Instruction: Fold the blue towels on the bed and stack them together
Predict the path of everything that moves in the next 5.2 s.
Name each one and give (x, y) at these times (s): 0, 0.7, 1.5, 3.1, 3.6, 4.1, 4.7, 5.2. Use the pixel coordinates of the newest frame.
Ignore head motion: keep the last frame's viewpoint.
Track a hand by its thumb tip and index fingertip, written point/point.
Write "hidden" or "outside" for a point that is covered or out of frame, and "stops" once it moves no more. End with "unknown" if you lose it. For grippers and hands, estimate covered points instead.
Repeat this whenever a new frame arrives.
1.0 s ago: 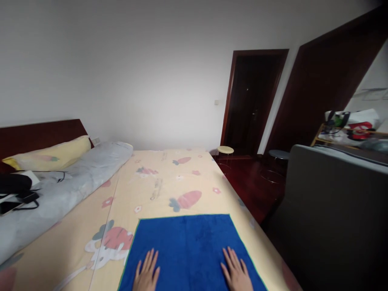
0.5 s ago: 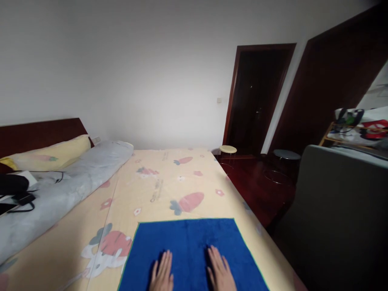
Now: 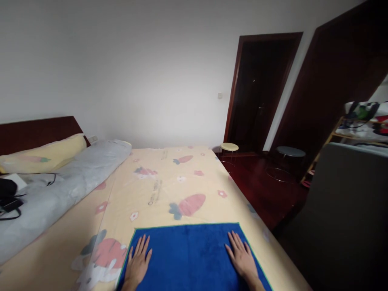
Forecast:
blue towel with green trim: (190, 264) (190, 264) (190, 264) (204, 263) (192, 242) (181, 281) (187, 277) outside
left hand: (151, 251)/(150, 237) (162, 238)/(160, 226) (193, 250)/(193, 233) (167, 190)/(167, 194) (92, 223)/(90, 215) (36, 268)/(58, 244) (62, 273)/(74, 249) (89, 257)/(88, 254)
right hand: (224, 246)/(227, 233) (212, 235)/(214, 224) unknown

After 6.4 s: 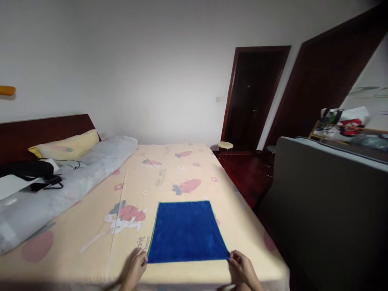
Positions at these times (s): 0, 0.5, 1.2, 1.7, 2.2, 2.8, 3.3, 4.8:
blue towel with green trim: (187, 232) (187, 241) stops
left hand: (140, 264)/(147, 264) (138, 278)/(144, 278) (165, 268)/(165, 251) (180, 265)/(184, 249) (157, 274)/(161, 258) (169, 255)/(168, 240) (181, 239)/(184, 227) unknown
right hand: (230, 259)/(231, 261) (234, 272)/(235, 274) (206, 269)/(207, 252) (191, 266)/(188, 250) (218, 276)/(220, 256) (209, 250)/(213, 236) (191, 242)/(189, 228) unknown

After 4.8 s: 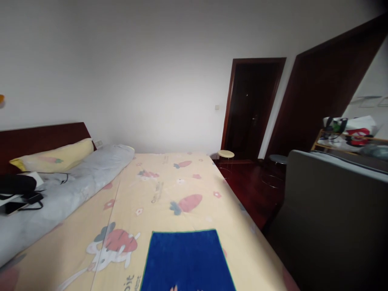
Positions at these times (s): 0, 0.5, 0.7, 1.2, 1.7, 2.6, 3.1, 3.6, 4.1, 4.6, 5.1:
blue towel with green trim: (187, 264) (187, 264) (187, 268) (188, 283) (187, 278) (186, 273) (187, 272) (187, 276) (188, 275) (185, 282) (185, 272)

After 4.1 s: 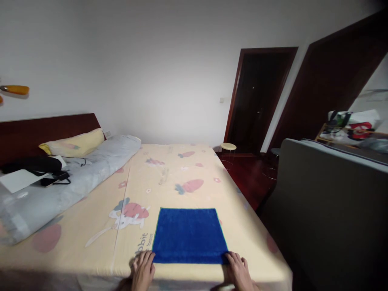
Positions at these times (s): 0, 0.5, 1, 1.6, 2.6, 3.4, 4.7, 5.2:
blue towel with green trim: (190, 236) (188, 239) (188, 233) (188, 233) (187, 235) (187, 238) (186, 244) (185, 243)
left hand: (148, 265)/(156, 254) (146, 265)/(150, 263) (150, 248)/(152, 246) (177, 258)/(181, 246) (148, 258)/(154, 254) (171, 257)/(177, 245) (147, 251)/(153, 242) (179, 255)/(185, 243)
right hand: (233, 266)/(224, 255) (233, 268)/(226, 263) (227, 246)/(223, 242) (197, 257)/(190, 250) (228, 254)/(223, 252) (203, 255)/(195, 245) (223, 246)/(220, 241) (192, 255)/(186, 243)

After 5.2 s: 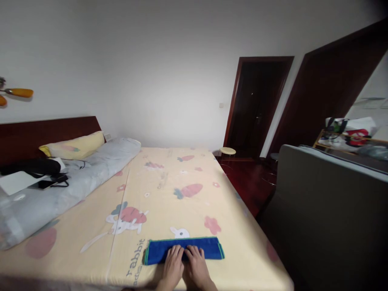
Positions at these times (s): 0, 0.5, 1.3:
left hand: (177, 262)/(183, 249) (145, 264)/(155, 250) (153, 255)/(160, 246)
right hand: (190, 262)/(184, 250) (224, 260)/(216, 248) (214, 249)/(206, 242)

